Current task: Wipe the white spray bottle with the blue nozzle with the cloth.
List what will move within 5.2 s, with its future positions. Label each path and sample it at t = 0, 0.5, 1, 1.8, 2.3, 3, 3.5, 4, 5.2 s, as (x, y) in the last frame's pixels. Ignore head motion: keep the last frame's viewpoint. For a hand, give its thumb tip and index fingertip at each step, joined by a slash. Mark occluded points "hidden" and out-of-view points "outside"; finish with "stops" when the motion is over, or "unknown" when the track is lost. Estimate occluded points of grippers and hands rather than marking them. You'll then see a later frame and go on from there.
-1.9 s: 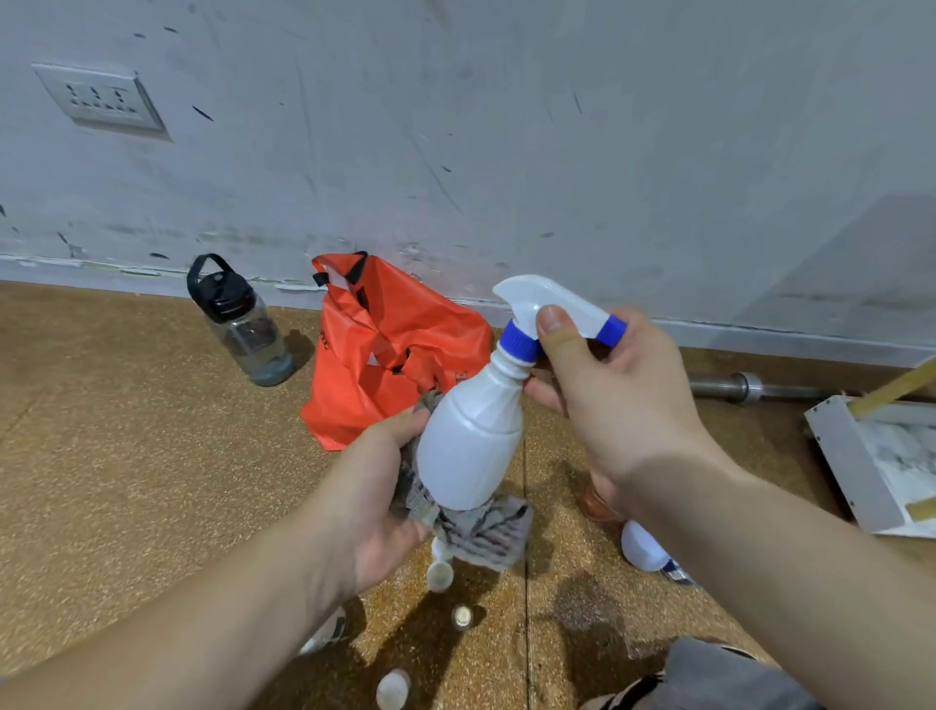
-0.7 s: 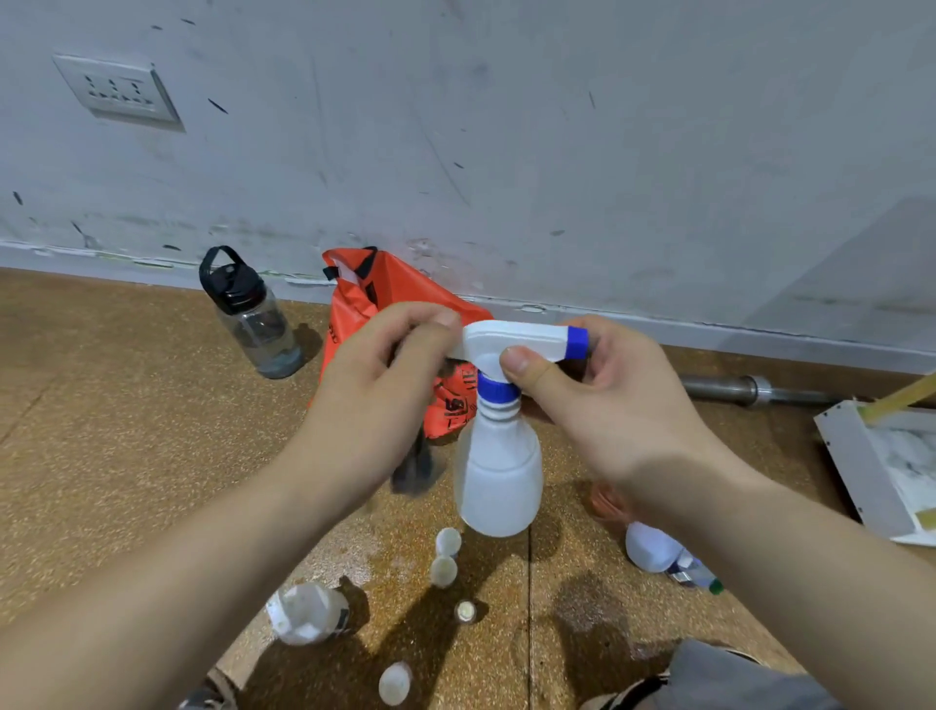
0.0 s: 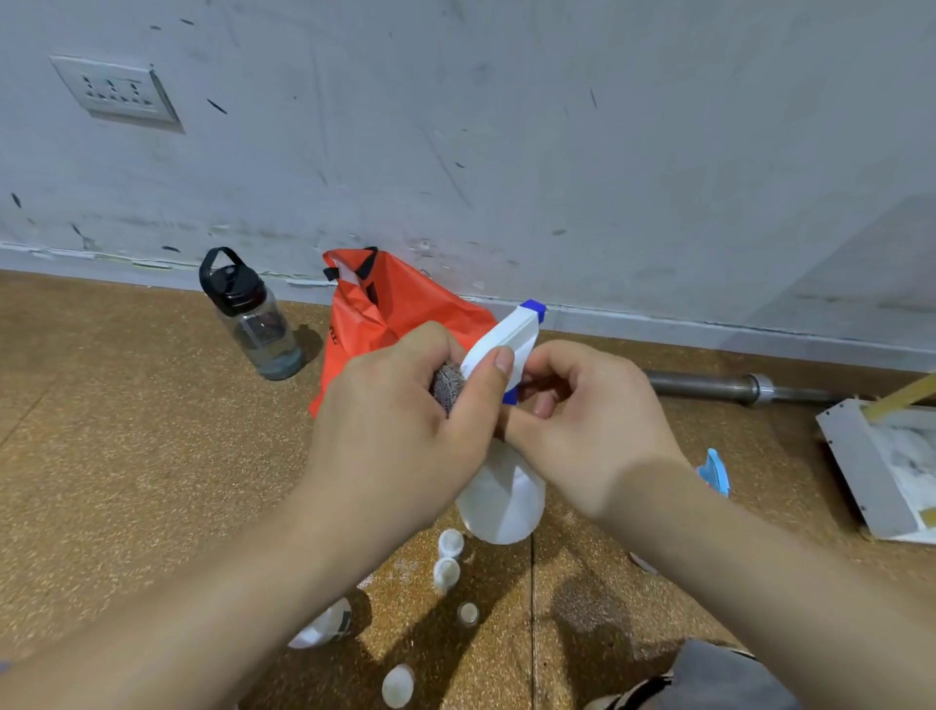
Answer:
white spray bottle with blue nozzle: (500, 476) (527, 378) (508, 407) (497, 453) (507, 433) (540, 382) (512, 428) (525, 400) (487, 445)
gray striped cloth: (446, 386) (401, 409) (457, 392) (475, 396) (480, 381) (453, 419) (440, 473) (477, 545) (462, 370)
left hand: (500, 352)/(462, 392) (377, 317)/(395, 323) (453, 361)/(495, 346) (483, 378)/(529, 416) (472, 375)/(498, 378) (444, 363)/(476, 361) (482, 396)/(510, 446) (457, 427)/(516, 454) (474, 359)/(496, 344)
right hand: (486, 408)/(504, 399) (565, 312)/(551, 297) (558, 317)/(537, 311) (534, 339)/(509, 336) (536, 338)/(515, 333) (572, 312)/(558, 309) (547, 326)/(524, 322) (574, 321)/(550, 308) (511, 368)/(499, 386)

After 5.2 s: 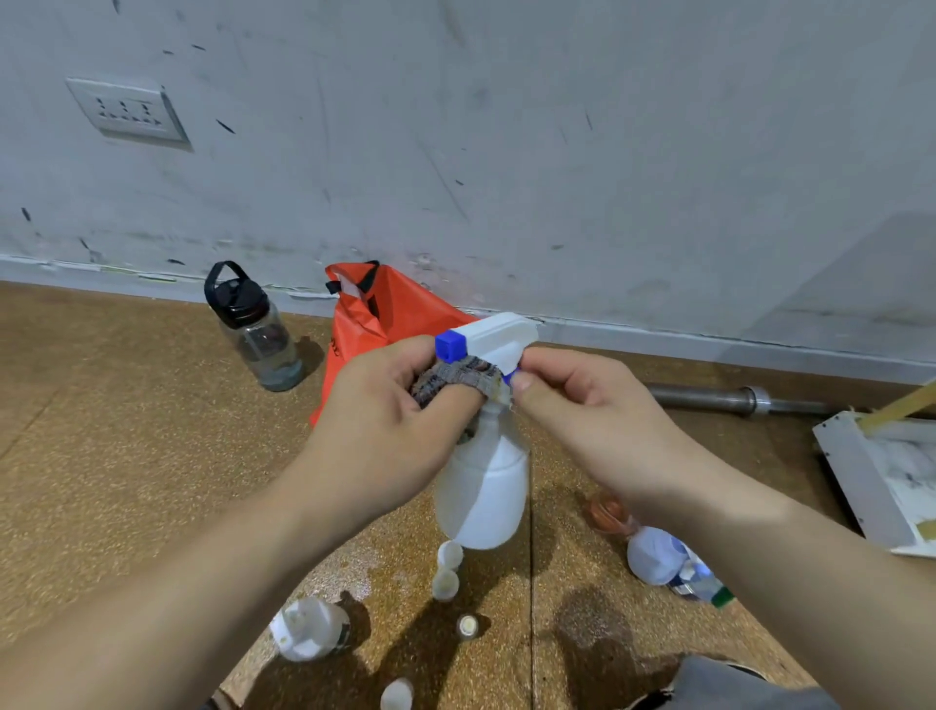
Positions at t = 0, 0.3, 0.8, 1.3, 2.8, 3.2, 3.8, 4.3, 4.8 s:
white spray bottle with blue nozzle: (486, 457) (509, 443) (527, 335) (533, 466) (536, 392) (525, 453) (510, 468) (534, 468) (495, 482)
gray striped cloth: (461, 384) (476, 379) (530, 439) (486, 411) (481, 506) (493, 396) (456, 453) (462, 394) (442, 436)
left hand: (473, 373)/(493, 359) (496, 364)/(486, 386) (562, 483)/(535, 399) (491, 404)/(532, 442) (473, 420)/(500, 432) (504, 399)/(520, 375) (491, 398)/(526, 411) (517, 407)/(530, 390) (468, 348)/(500, 370)
right hand: (508, 381)/(497, 399) (513, 380)/(500, 362) (523, 354)/(526, 357) (525, 360)/(500, 369) (572, 312)/(551, 317) (532, 352)/(514, 357) (512, 384)/(492, 392) (506, 376)/(538, 374) (481, 397)/(484, 407)

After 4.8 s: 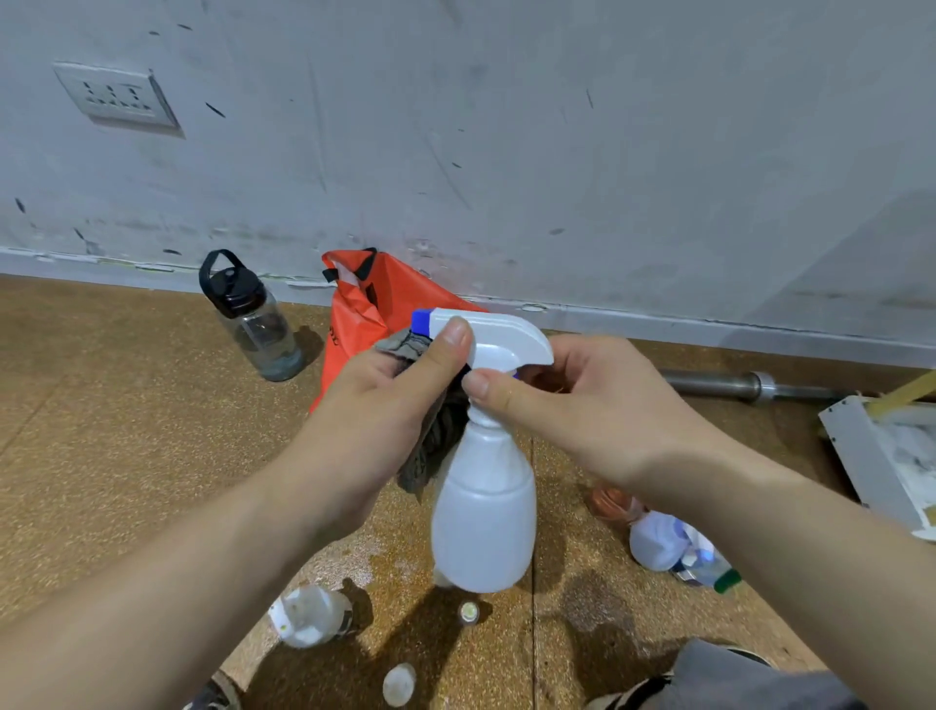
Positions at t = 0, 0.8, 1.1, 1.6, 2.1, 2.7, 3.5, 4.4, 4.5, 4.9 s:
white spray bottle with blue nozzle: (488, 468) (535, 335) (513, 338) (492, 531) (528, 494) (513, 448) (513, 435) (510, 460) stops
gray striped cloth: (434, 422) (489, 424) (481, 430) (505, 465) (477, 414) (476, 402) (456, 460) (421, 364) (401, 372) (491, 389)
left hand: (459, 331)/(494, 354) (521, 425)/(516, 357) (518, 428)/(510, 422) (510, 438)/(533, 414) (509, 414)/(504, 421) (495, 398)/(504, 388) (453, 386)/(495, 407) (402, 321)/(431, 330) (379, 306)/(410, 338) (481, 380)/(506, 369)
right hand: (473, 381)/(478, 392) (503, 347)/(544, 382) (465, 360)/(512, 392) (513, 362)/(494, 388) (493, 366)/(538, 414) (508, 346)/(518, 376) (536, 313)/(534, 352) (530, 352)/(521, 375) (526, 362)/(519, 384) (524, 406)/(497, 416)

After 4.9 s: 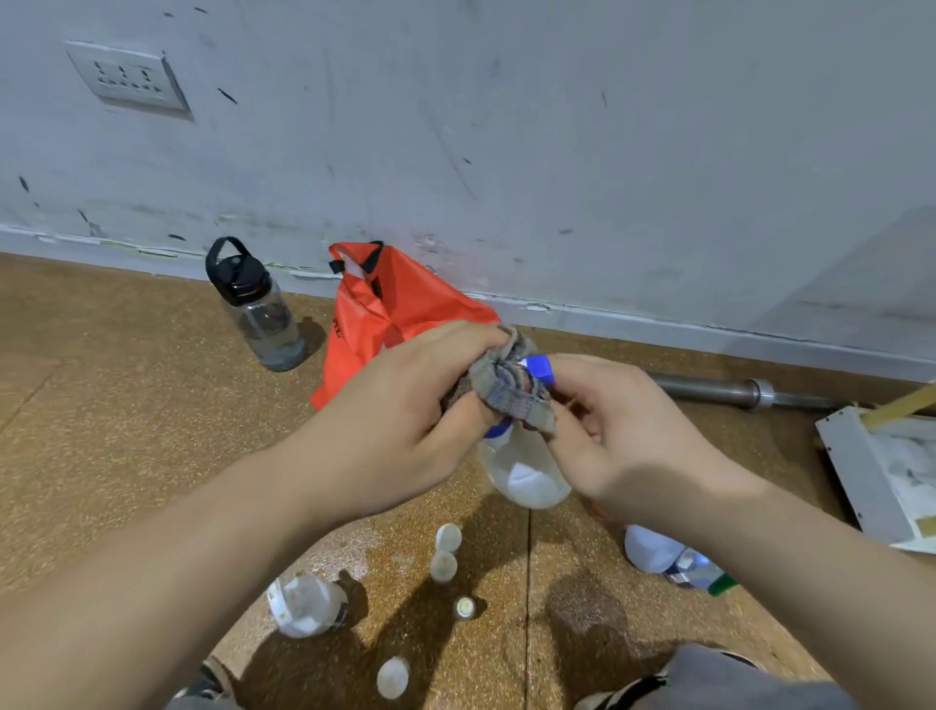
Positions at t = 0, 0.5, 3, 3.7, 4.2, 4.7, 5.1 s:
white spray bottle with blue nozzle: (519, 457) (528, 439) (537, 470) (535, 413) (523, 409) (546, 379) (507, 444)
gray striped cloth: (506, 386) (473, 453) (519, 410) (465, 474) (457, 479) (475, 510) (463, 434)
left hand: (497, 377)/(521, 367) (482, 368)/(518, 374) (557, 401)/(548, 388) (486, 389)/(514, 428) (475, 375)/(504, 391) (458, 387)/(496, 436) (510, 354)/(552, 378)
right hand: (536, 404)/(509, 413) (535, 387)/(531, 405) (526, 358)/(533, 353) (545, 333)/(545, 328) (540, 337)/(541, 326) (588, 306)/(584, 307) (517, 365)/(504, 331)

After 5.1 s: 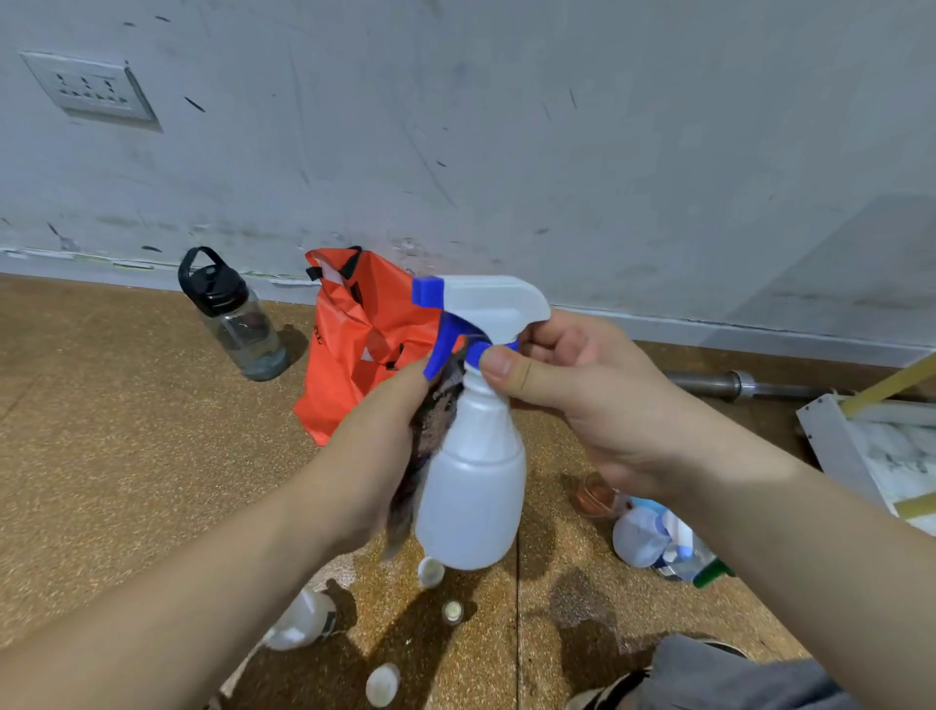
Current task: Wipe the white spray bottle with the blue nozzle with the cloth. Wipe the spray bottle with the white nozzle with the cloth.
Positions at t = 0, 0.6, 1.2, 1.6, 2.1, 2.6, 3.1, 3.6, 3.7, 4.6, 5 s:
white spray bottle with blue nozzle: (478, 447) (492, 434) (578, 471) (609, 542) (620, 554) (608, 569) stops
gray striped cloth: (427, 439) (453, 479) (487, 582) (469, 620) (518, 609) (470, 617) outside outside outside (337, 494) (369, 406)
teal-labeled spray bottle with white nozzle: (301, 619) (301, 619) (301, 619) (301, 619) (301, 619) (301, 619) (301, 619) (264, 617) (272, 616) (441, 588) (493, 514)
left hand: (470, 357)/(515, 379) (450, 402)/(492, 427) (493, 457)/(507, 496) (505, 502)/(502, 548) (566, 507)/(529, 544) (526, 517)/(503, 550) (321, 673)/(323, 679) (295, 591)/(278, 641) (282, 594)/(269, 636) (437, 476)/(380, 519) (412, 379)/(442, 318)
right hand: (479, 368)/(467, 334) (489, 360)/(494, 346) (570, 414)/(589, 392) (617, 517)/(631, 507) (623, 554)/(636, 550) (549, 582)/(551, 596) (399, 569)/(406, 572) (364, 578)/(374, 578) (361, 583)/(368, 583) (410, 510)/(433, 494) (462, 435)/(496, 430)

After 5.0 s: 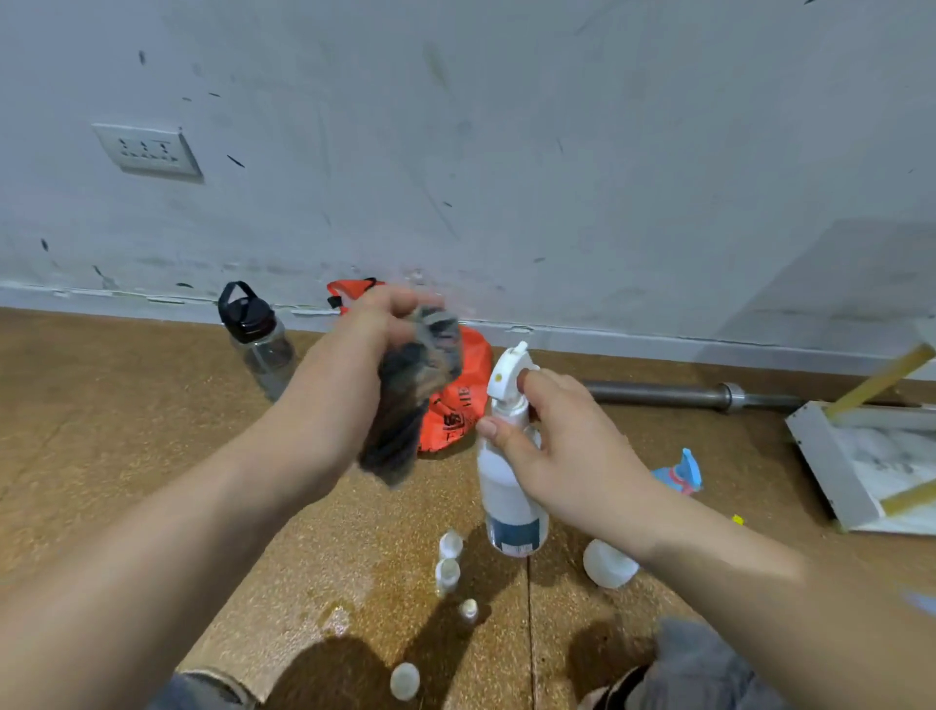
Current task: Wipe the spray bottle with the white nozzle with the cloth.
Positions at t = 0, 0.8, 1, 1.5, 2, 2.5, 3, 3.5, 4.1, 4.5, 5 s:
gray striped cloth: (409, 392) (453, 441) (491, 386) (536, 404) (494, 420) (536, 403) (516, 406) (457, 476) (457, 452) (513, 366) (501, 384)
teal-labeled spray bottle with white nozzle: (507, 476) (504, 497) (511, 505) (533, 517) (515, 478) (523, 479) (546, 427) (525, 441) (506, 465) (525, 457) (521, 462)
left hand: (443, 369)/(463, 325) (439, 364)/(471, 366) (473, 357)/(499, 353) (527, 420)/(547, 376) (499, 389)/(532, 390) (518, 398)/(550, 404) (509, 370)/(536, 397) (480, 376)/(493, 423) (453, 358)/(483, 386) (522, 408)/(532, 382) (515, 421)/(513, 433)
right hand: (480, 419)/(507, 415) (481, 453)/(512, 456) (493, 444)/(508, 442) (520, 462)/(513, 458) (505, 480)/(525, 477) (507, 471)/(514, 470) (545, 449)/(545, 457) (530, 456)/(507, 447) (516, 420)/(501, 385) (525, 408)/(503, 383) (518, 427)/(499, 420)

